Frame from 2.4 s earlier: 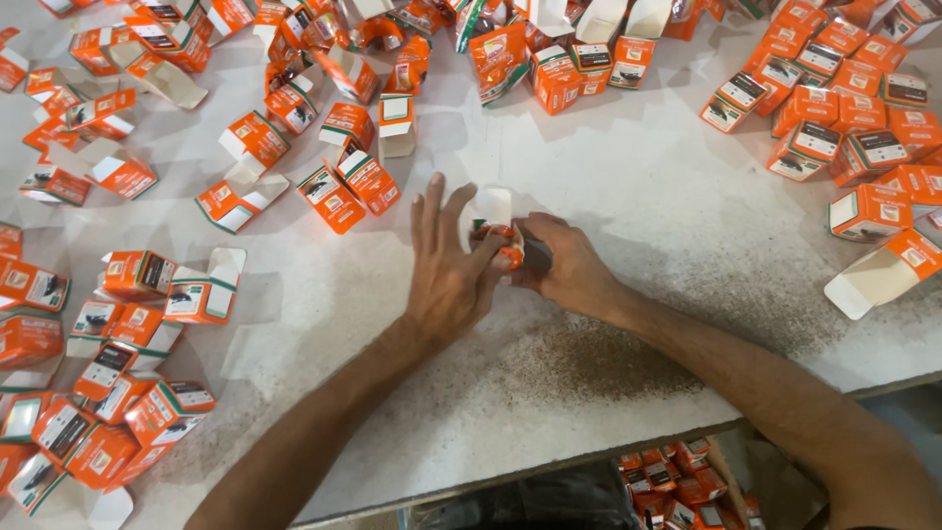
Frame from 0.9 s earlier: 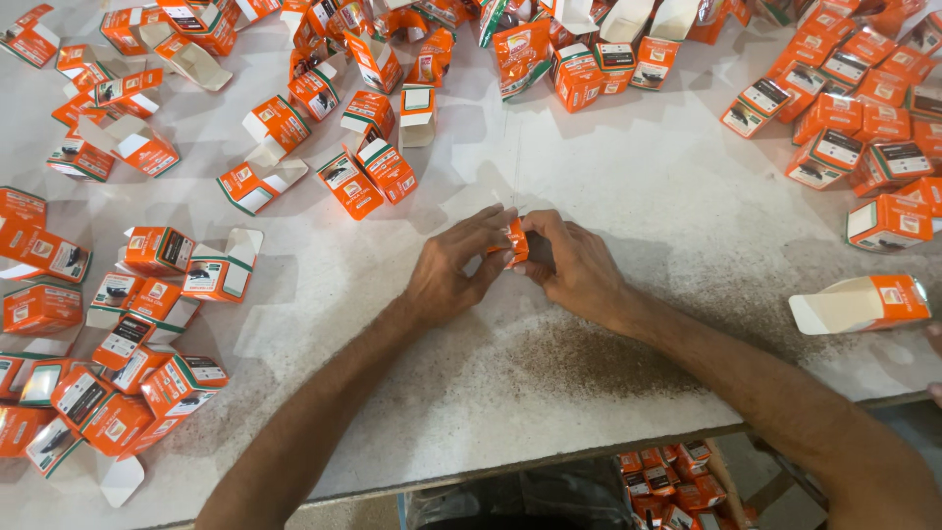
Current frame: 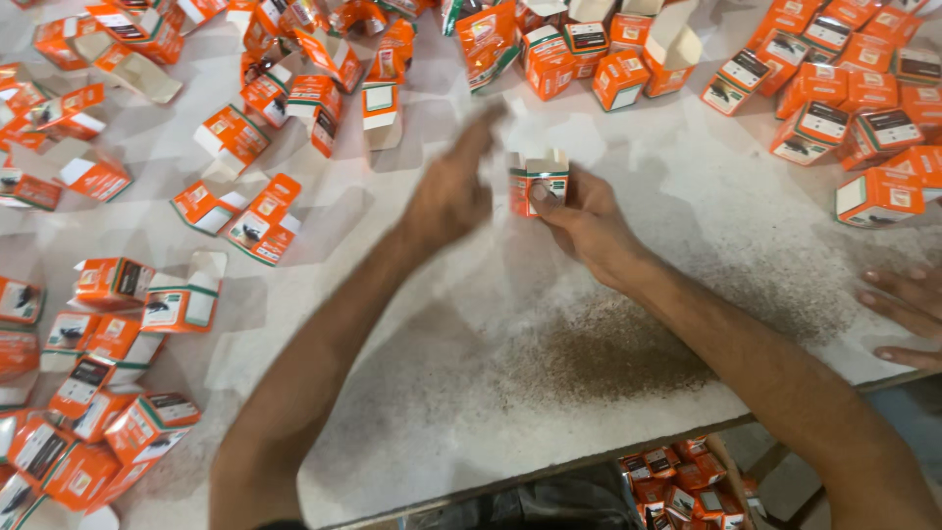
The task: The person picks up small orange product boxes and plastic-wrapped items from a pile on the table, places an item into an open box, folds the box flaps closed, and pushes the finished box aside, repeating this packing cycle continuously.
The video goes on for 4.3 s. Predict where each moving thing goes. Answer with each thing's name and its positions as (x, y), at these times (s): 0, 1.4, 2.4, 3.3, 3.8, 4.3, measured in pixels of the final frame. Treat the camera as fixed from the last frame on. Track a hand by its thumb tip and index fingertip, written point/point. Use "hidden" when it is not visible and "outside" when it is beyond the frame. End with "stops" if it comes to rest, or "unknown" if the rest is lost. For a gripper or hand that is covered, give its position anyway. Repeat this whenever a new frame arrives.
small orange product box: (539, 185) (480, 242) (486, 245) (594, 91) stops
small orange product box: (266, 221) (266, 221) (266, 221) (291, 199) (468, 232) (472, 239)
orange and green plastic packet: (489, 44) (476, 231) hidden hidden hidden hidden
orange and green plastic packet: hidden hidden hidden hidden (241, 16) (270, 79)
left hand: (476, 180)/(500, 104) (480, 235)/(461, 217) (490, 262)/(492, 233) (327, 219)/(290, 182) (256, 28)/outside (305, 112)/(253, 67)
right hand: (534, 194)/(524, 171) (488, 278)/(491, 214) (502, 262)/(518, 218) (510, 221)/(526, 153) (476, 271)/(481, 207) (482, 283)/(482, 231)

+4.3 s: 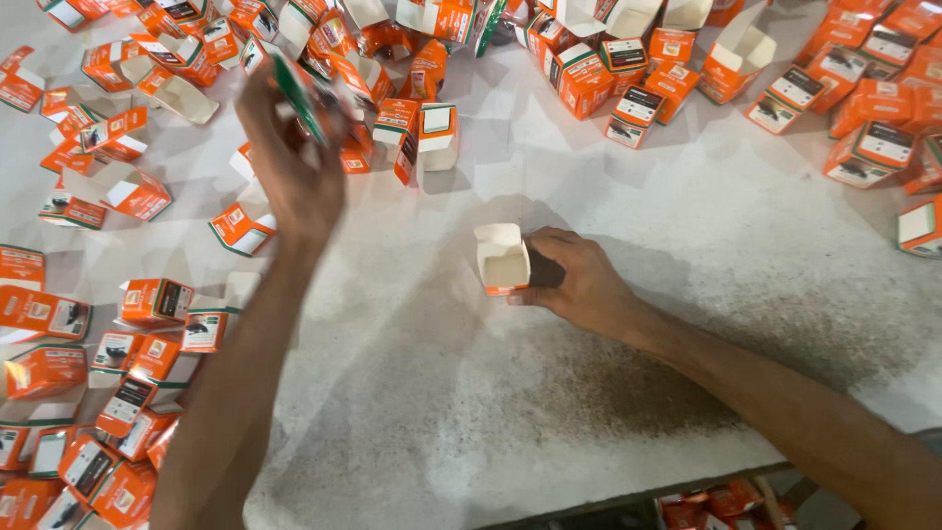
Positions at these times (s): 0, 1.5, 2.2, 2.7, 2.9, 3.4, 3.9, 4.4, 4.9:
small orange product box: (503, 261) (504, 254) (515, 259) (622, 138) stops
small orange product box: (437, 135) (437, 135) (437, 135) (521, 169) (545, 190) (533, 231) (519, 250) (508, 246) (508, 255)
orange and green plastic packet: (424, 74) (424, 74) (424, 74) (424, 74) (429, 58) (453, 153) (514, 250) (516, 233) hidden
left hand: (338, 130)/(290, 89) (488, 233)/(488, 232) (508, 284)/(511, 261) (470, 156)/(481, 140) (469, 82)/(468, 54) (467, 168)/(447, 132) (516, 258)/(514, 232) (511, 223)/(501, 221) (502, 230)/(495, 231)
right hand: (511, 302)/(511, 249) (516, 273)/(510, 234) (525, 278)/(516, 257) (548, 223)/(562, 150) (539, 223)/(553, 162) (536, 259)/(536, 211) (516, 274)/(512, 227) (519, 269)/(527, 211) (522, 272)/(515, 240)

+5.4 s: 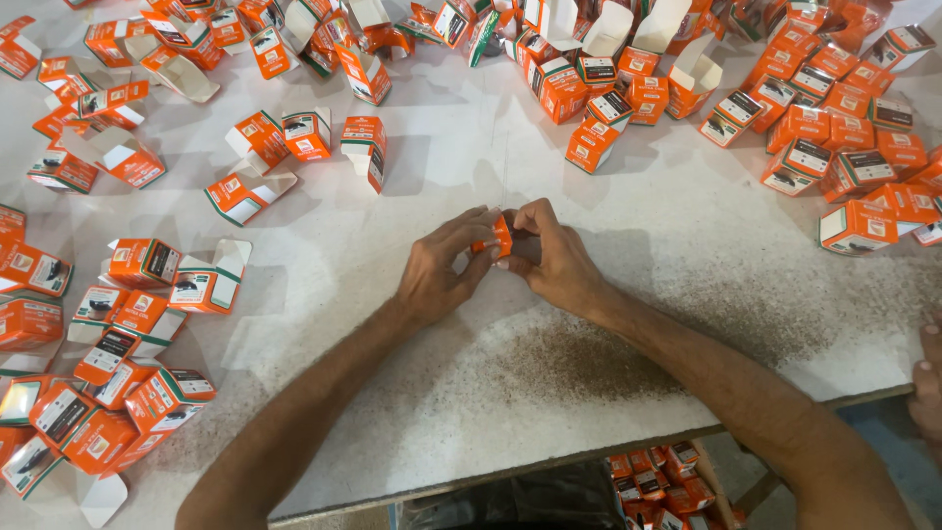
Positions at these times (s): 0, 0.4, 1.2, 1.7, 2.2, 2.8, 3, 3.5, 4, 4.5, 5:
small orange product box: (496, 238) (491, 236) (608, 170) stops
small orange product box: (364, 150) (364, 150) (513, 209) (496, 226) (491, 232) (491, 234) (489, 236) (493, 244) (498, 244) (588, 197) (680, 149)
small orange product box: (364, 74) (364, 74) (364, 74) (364, 74) (364, 74) (364, 74) (364, 74) (364, 74) (364, 74) (398, 87) (520, 181)
orange and green plastic packet: hidden hidden hidden (338, 86) (487, 233) (493, 232) (483, 224) hidden hidden hidden hidden
orange and green plastic packet: hidden hidden (409, 46) (409, 46) (409, 46) (409, 46) (409, 46) (409, 46) (409, 46) (409, 46) (424, 27)
left hand: (489, 252)/(490, 232) (476, 264)/(481, 237) (309, 25)/outside (364, 105)/(341, 67) (485, 254)/(488, 226) (491, 226)/(480, 216) (484, 233)/(479, 224) (487, 242)/(494, 215) (493, 269)/(491, 251) (425, 115)/(412, 87) (438, 51)/(423, 23)
right hand: (498, 260)/(520, 227) (513, 250)/(511, 228) (509, 240)/(522, 192) (502, 263)/(506, 213) (494, 274)/(492, 217) (497, 268)/(514, 202) (501, 265)/(494, 216) (502, 262)/(512, 223) (500, 265)/(502, 209) (574, 179)/(608, 112) (516, 233)/(528, 185)

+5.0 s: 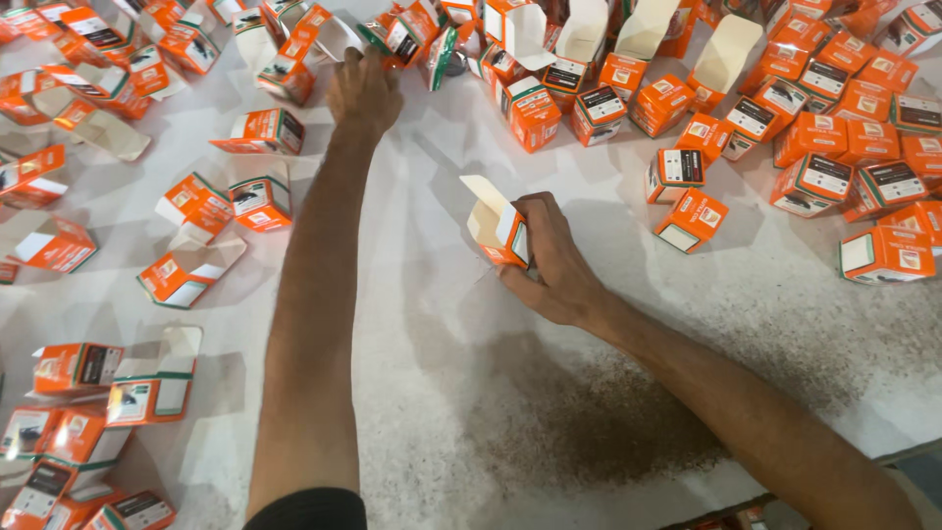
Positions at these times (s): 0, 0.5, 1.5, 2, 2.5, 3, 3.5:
small orange product box: (497, 227) (491, 271) (467, 282) (468, 283) (480, 293) (478, 291) (757, 102)
orange and green plastic packet: (375, 47) (376, 211) (467, 290) (464, 299) hidden hidden hidden
left hand: (397, 63)/(377, 35) (372, 225)/(375, 185) (465, 264)/(445, 251) (433, 260)/(455, 256) (485, 303)/(483, 266) (479, 317)/(471, 295) (442, 301)/(438, 272)
right hand: (500, 267)/(508, 214) (492, 301)/(495, 249) (484, 306)/(490, 245) (498, 298)/(473, 259) (490, 296)/(504, 249) (480, 306)/(485, 246) (675, 154)/(713, 97)

